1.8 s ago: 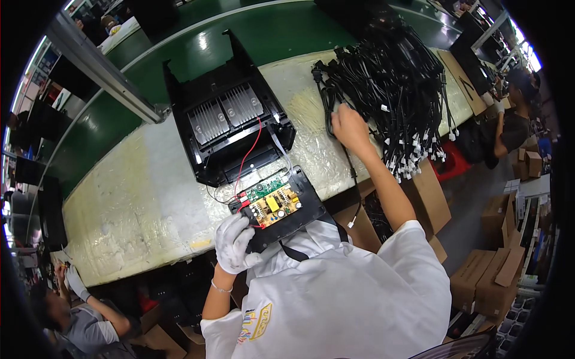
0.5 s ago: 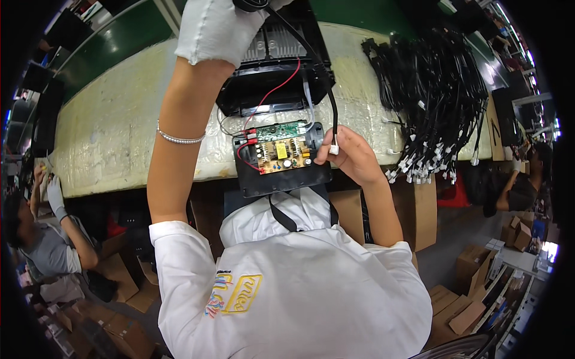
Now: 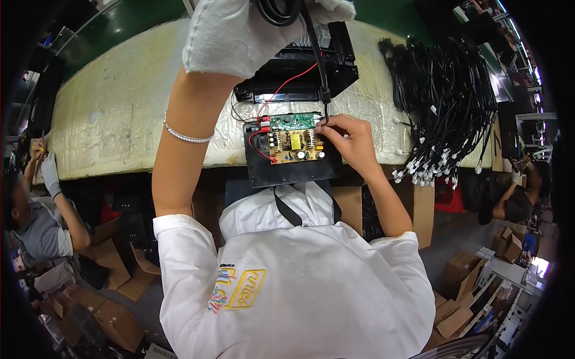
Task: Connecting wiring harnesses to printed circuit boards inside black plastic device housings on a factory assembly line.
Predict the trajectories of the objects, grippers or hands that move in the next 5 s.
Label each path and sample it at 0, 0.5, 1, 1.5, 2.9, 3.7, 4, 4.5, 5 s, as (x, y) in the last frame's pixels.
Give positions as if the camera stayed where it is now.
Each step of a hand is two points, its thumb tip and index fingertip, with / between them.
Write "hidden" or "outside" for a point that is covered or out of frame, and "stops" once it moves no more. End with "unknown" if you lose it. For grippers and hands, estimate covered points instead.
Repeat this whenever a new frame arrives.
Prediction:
coiled black power cord: (283, 11) (275, 16) (291, 33) (305, 6) stops
translucent zip tie: hidden hidden hidden hidden (341, 109) (320, 92) (333, 105) (331, 104) (337, 106)
left hand: outside outside outside (318, 39)/(323, 29) (307, 102)/(307, 104) (319, 98)/(318, 94) (323, 105)/(333, 99) (306, 111)/(332, 99) (324, 113)/(337, 106)
right hand: (323, 129)/(321, 125) (324, 130)/(323, 127) (325, 138)/(324, 131) (353, 103)/(352, 97) (346, 112)/(348, 112) (324, 117)/(322, 110) (336, 112)/(338, 106) (337, 109)/(338, 105) (340, 110)/(342, 106)

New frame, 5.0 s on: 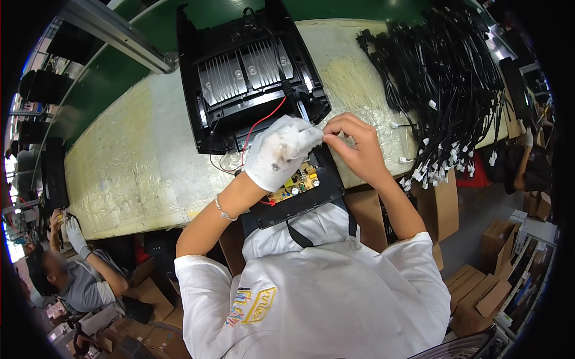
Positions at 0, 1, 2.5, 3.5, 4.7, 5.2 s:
black ribbed cover with circuit board: (291, 186) (291, 186) (313, 185) (309, 175) (308, 173) (305, 172)
translucent zip tie: (322, 135) (328, 119) hidden hidden hidden hidden
left hand: (310, 146)/(321, 137) (319, 121)/(299, 117) (286, 198)/(271, 174) (276, 170)/(262, 152) (269, 168)/(266, 150) (272, 172)/(268, 158)
right hand: (327, 136)/(328, 132) (325, 136)/(341, 134) (277, 168)/(277, 138) (293, 149)/(285, 143) (287, 149)/(269, 144) (270, 140)/(266, 123)

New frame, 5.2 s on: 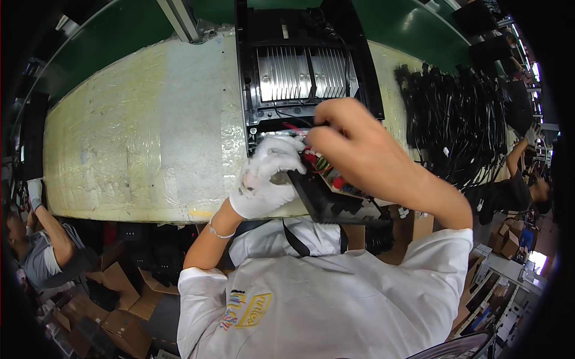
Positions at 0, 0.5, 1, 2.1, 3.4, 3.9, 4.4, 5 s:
black plastic housing with heat sinks: (308, 83) (308, 83) (285, 80) (344, 1) stops
black ribbed cover with circuit board: (336, 193) (334, 132) (304, 57) outside stops
black plastic housing with heat sinks: hidden hidden hidden hidden (244, 228) (286, 94) (288, 74) (288, 74)
black ribbed cover with circuit board: hidden hidden hidden hidden (267, 156) (297, 27) (293, 194) (289, 190)
left hand: (299, 185)/(302, 172) (287, 115)/(250, 93) (279, 113)/(252, 44) (224, 112)/(205, 78) (219, 165)/(188, 146) (257, 3)/outside (249, 221)/(243, 220) (258, 238)/(245, 206)
right hand: (322, 159)/(326, 142) (400, 118)/(433, 102) (371, 63)/(377, 39) (314, 110)/(325, 101) (320, 221)/(320, 187) (335, 106)/(338, 64) (349, 199)/(341, 191) (486, 121)/(497, 124)

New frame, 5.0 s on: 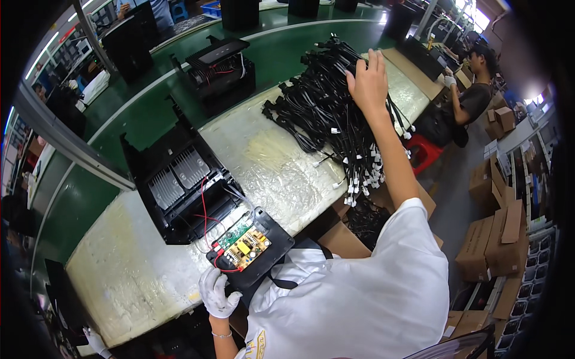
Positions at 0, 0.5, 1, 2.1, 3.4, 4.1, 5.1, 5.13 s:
coiled black power cord: hidden (369, 71) (182, 199) (224, 174) (178, 169) stops
translucent zip tie: hidden hidden hidden hidden hidden (261, 179) (245, 202) (242, 206)
left hand: (244, 292)/(224, 276) (236, 288)/(219, 271) (175, 193)/(182, 162) (203, 139)/(217, 157) (239, 217)/(239, 211) (248, 203)/(252, 196) (233, 212)/(230, 212) (232, 212)/(229, 213)
right hand: (350, 72)/(359, 63) (359, 61)/(370, 56) (219, 207)/(212, 186) (256, 221)/(255, 219) (265, 157)/(270, 154) (261, 163)/(261, 164) (256, 210)/(254, 208) (256, 217)/(252, 216)

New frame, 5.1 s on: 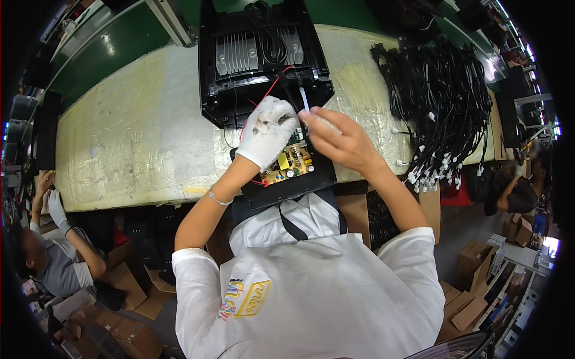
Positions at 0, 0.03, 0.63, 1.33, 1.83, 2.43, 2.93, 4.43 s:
black ribbed cover with circuit board: (287, 167) (287, 167) (287, 167) (287, 167) (287, 167) (287, 167) (287, 167) (314, 174)
translucent zip tie: (314, 119) (310, 121) (320, 120) (320, 121) (323, 124) (312, 111) (323, 110) hidden
left hand: (293, 121)/(289, 119) (293, 121)/(288, 120) (306, 124)/(317, 115) (299, 132)/(317, 119) (304, 134)/(320, 124) (309, 119)/(305, 108) (318, 113)/(300, 109) (296, 214)/(302, 200)
right hand: (320, 135)/(320, 132) (316, 141)/(315, 138) (324, 128)/(324, 120) (326, 125)/(326, 119) (325, 124)/(327, 119) (350, 115)/(352, 115) (323, 104)/(324, 121) (275, 132)/(271, 128)

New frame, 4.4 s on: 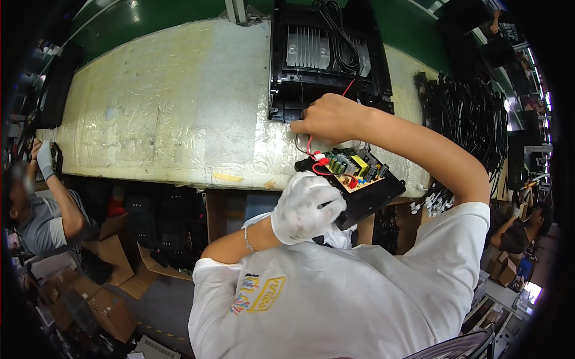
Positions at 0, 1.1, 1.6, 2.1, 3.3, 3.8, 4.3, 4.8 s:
black plastic housing with heat sinks: (329, 59) (329, 59) (329, 59) (329, 59) (329, 59) (329, 59) (329, 59) (342, 58)
black ribbed cover with circuit board: (352, 184) (353, 163) (354, 165) (355, 166) (355, 165) (354, 165) (337, 39) (362, 32)
left hand: (330, 219)/(342, 207) (328, 165)/(318, 139) (329, 159)/(317, 138) (325, 158)/(317, 140) (322, 157)/(320, 144) (309, 168)/(317, 150) (310, 64)/(276, 8) (333, 63)/(308, 1)
right hand: (316, 133)/(313, 129) (354, 126)/(339, 109) (352, 145)/(340, 130) (348, 127)/(334, 115) (362, 150)/(354, 139) (380, 204)/(403, 183) outside/(363, 4) (371, 117)/(376, 85)

